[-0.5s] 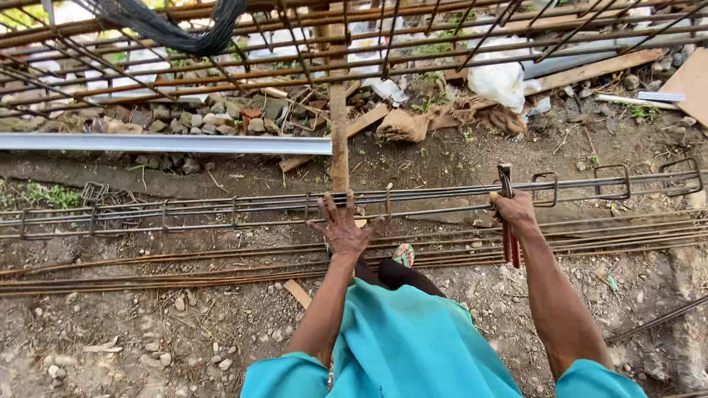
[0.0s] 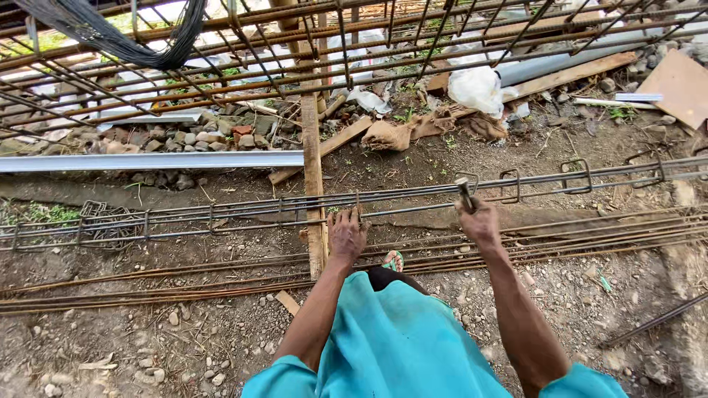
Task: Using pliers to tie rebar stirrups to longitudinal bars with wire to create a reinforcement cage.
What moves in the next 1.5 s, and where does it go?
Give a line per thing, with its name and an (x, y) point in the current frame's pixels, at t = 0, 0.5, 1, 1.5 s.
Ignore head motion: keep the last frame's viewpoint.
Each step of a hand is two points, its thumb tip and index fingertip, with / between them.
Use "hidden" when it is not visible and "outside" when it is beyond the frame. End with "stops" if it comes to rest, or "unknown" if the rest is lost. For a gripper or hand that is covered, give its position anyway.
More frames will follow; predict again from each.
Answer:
red-handled pliers: (470, 207) (411, 242) (389, 237) (379, 226)
left hand: (369, 225)/(356, 211) (360, 216)/(358, 216) (355, 205)/(352, 218) (350, 207)/(350, 209)
right hand: (457, 207)/(458, 204) (396, 236)/(396, 236) (375, 233)/(374, 232) (366, 219)/(367, 220)

